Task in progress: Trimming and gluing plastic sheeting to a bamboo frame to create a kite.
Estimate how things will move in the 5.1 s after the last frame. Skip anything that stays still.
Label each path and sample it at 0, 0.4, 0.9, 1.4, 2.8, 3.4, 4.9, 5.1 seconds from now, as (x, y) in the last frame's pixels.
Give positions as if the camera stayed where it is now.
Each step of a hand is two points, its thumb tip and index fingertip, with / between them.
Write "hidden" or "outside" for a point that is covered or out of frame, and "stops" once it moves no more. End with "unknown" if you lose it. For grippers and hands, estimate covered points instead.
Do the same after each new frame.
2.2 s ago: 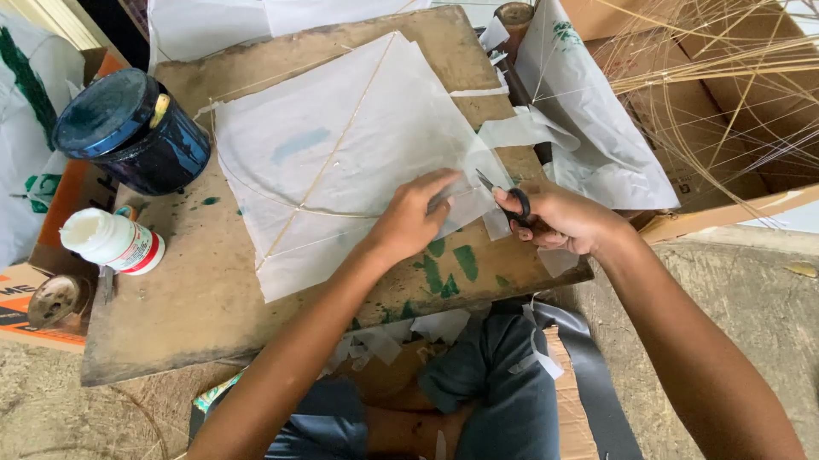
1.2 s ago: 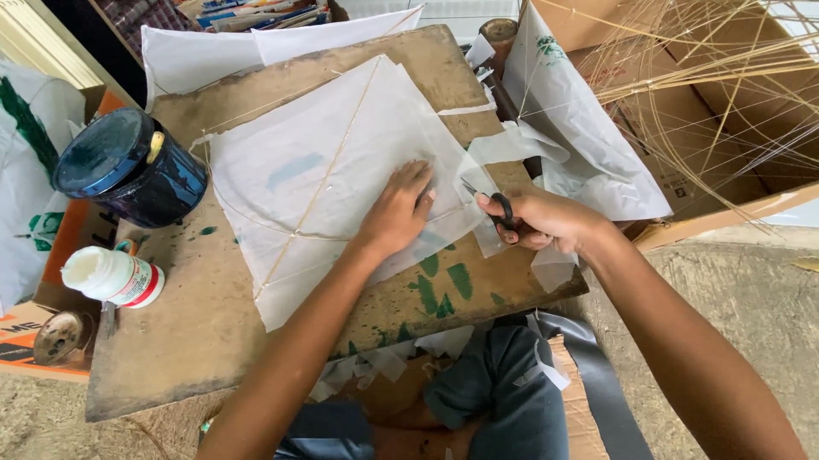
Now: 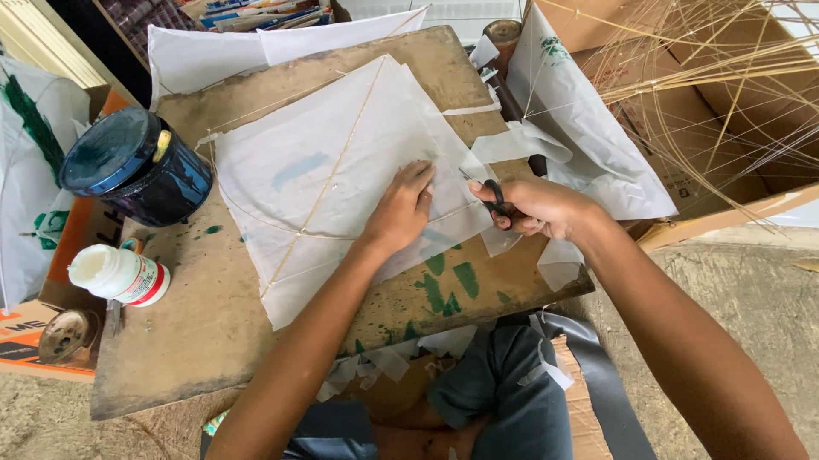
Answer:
black-handled scissors: (489, 194) (486, 192) (484, 191) (487, 187) (483, 185) (486, 177) (467, 170) (466, 168)
right hand: (465, 190)/(494, 214) (463, 186)/(492, 211) (462, 196)/(496, 214) (461, 188)/(496, 213) (464, 188)/(489, 210) (460, 173)/(496, 204) (446, 163)/(474, 193) (445, 161)/(473, 188)

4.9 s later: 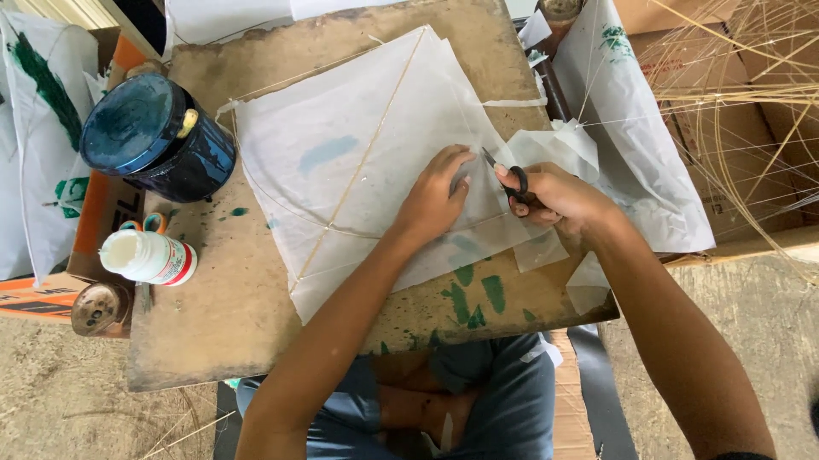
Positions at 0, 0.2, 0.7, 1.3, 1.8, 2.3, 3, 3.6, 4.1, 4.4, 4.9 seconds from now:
black-handled scissors: (511, 181) (509, 179) (504, 171) (501, 162) (500, 160) (501, 155) (497, 147) stops
left hand: (465, 177)/(475, 155) (460, 179)/(475, 154) (455, 174)/(469, 151) (455, 175)/(469, 150) (454, 178)/(467, 151) (454, 177)/(468, 150) (456, 171)/(465, 144) (457, 136)/(456, 113) (453, 145)/(459, 118) (461, 147)/(463, 123) (461, 149)/(460, 125)
right hand: (490, 172)/(514, 205) (489, 170)/(513, 199) (487, 163)/(507, 191) (486, 153)/(504, 184) (485, 157)/(508, 180) (482, 147)/(508, 170) (478, 139)/(501, 166) (478, 131)/(493, 157) (475, 133)/(499, 157) stops

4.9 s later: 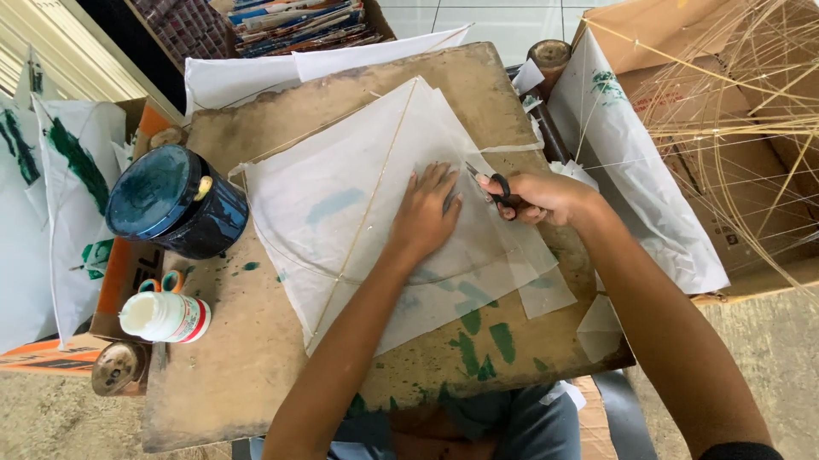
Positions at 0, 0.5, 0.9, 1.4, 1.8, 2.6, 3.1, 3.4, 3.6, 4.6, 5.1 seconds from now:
black-handled scissors: (494, 188) (517, 178) (513, 179) (519, 182) (514, 181) (511, 245) (500, 239) (490, 236) (484, 236) (480, 237) (478, 230)
white plastic kite with bamboo frame: (374, 213) (371, 214) (371, 219) (375, 224) (367, 241) stops
wide white plastic offcut: (573, 175) (575, 178) (576, 180) (579, 194) (567, 197) (537, 200) stops
left hand: (461, 195)/(459, 172) (464, 207)/(475, 176) (474, 210)/(475, 185) (482, 259)/(483, 219) (469, 301)/(471, 251) (451, 222)/(453, 195) (447, 229)/(463, 207) (449, 228)/(461, 205) (448, 225)/(460, 202) (445, 226)/(461, 199) (442, 222)/(455, 198)
right hand: (474, 182)/(498, 206) (499, 172)/(514, 186) (494, 180)/(501, 167) (499, 179)/(514, 164) (494, 178)/(510, 160) (484, 246)/(497, 252) (471, 238)/(501, 256) (464, 234)/(493, 250) (461, 232)/(488, 247) (457, 240)/(477, 234) (455, 225)/(474, 227)

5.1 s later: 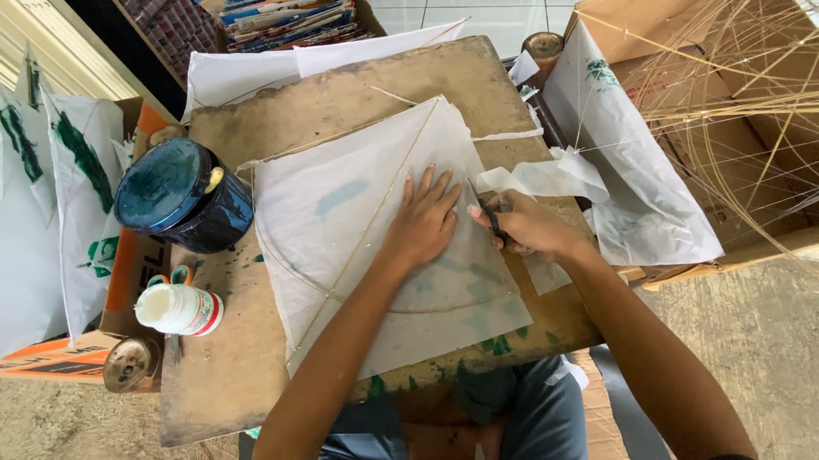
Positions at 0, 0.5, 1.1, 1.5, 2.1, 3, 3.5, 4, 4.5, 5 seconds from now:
black-handled scissors: (489, 215) (489, 210) (487, 204) (488, 199) (488, 194) (483, 189) (483, 182) (480, 179) (478, 176) (475, 170)
right hand: (468, 209)/(483, 213) (468, 202)/(482, 210) (466, 197)/(485, 215) (467, 195)/(488, 211) (467, 185)/(485, 207) (462, 186)/(487, 205) (464, 178)/(487, 200) (460, 173)/(483, 198) (460, 171)/(481, 193) (456, 162)/(476, 185)

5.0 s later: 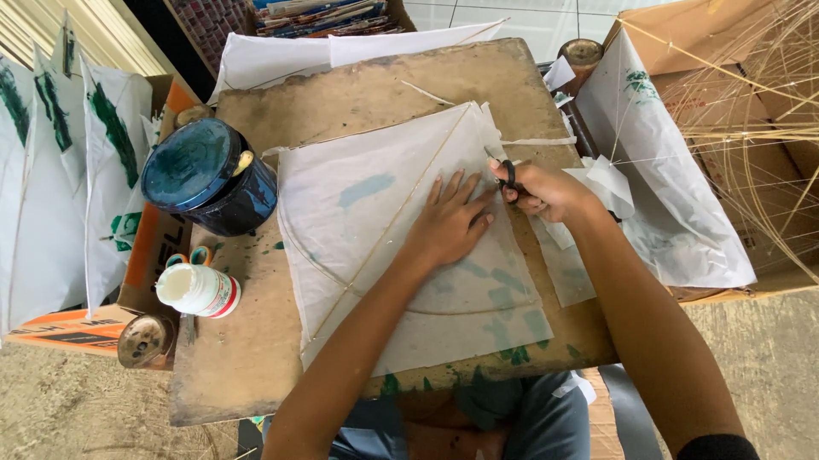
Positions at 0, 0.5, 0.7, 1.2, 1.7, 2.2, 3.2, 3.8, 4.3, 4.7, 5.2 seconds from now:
black-handled scissors: (505, 172) (503, 169) (503, 169) (502, 163) (499, 156) (497, 151) (496, 142) (496, 133) (525, 128) (576, 113) (546, 145)
left hand: (492, 216)/(496, 195) (490, 216)/(494, 195) (490, 216)/(493, 198) (493, 215)/(495, 198) (494, 215)/(493, 200) (492, 215)/(492, 200) (490, 217)/(494, 198) (491, 217)/(495, 197) (493, 218)/(500, 185) (483, 190)/(484, 157) (482, 185)/(485, 157)
right hand: (487, 162)/(504, 187) (486, 153)/(500, 179) (487, 157)/(500, 181) (484, 144)/(494, 173) (485, 138)/(493, 169) (482, 128)/(490, 162) (480, 120)/(488, 148) (483, 108)/(490, 141) (520, 89)/(510, 132) (559, 122)/(568, 97) (528, 154)/(538, 126)

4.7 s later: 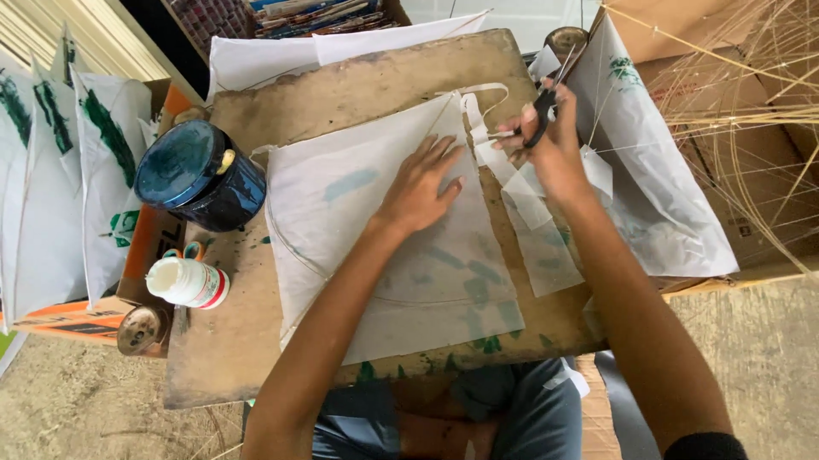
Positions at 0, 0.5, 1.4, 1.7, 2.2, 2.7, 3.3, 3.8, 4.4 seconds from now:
black-handled scissors: (545, 100) (520, 132) (534, 129) (519, 133) (534, 122) (532, 90) (525, 150) (486, 167) (501, 151)
narrow white plastic offcut: (481, 134) (479, 134) (483, 133) (480, 125) (479, 122) (547, 58) (551, 139) stops
left hand: (462, 179)/(463, 146) (462, 175)/(467, 147) (467, 172)/(470, 152) (461, 174)/(468, 154) (455, 171)/(460, 154) (454, 171)/(459, 155) (429, 143)/(447, 125) (453, 252)/(437, 216) (419, 227)/(417, 205)
right hand: (526, 108)/(540, 84) (502, 142)/(514, 114) (512, 124)/(537, 99) (504, 131)/(525, 105) (508, 124)/(541, 91) (507, 94)/(539, 68) (508, 162)/(512, 131) (471, 181)/(478, 145) (486, 164)/(492, 130)

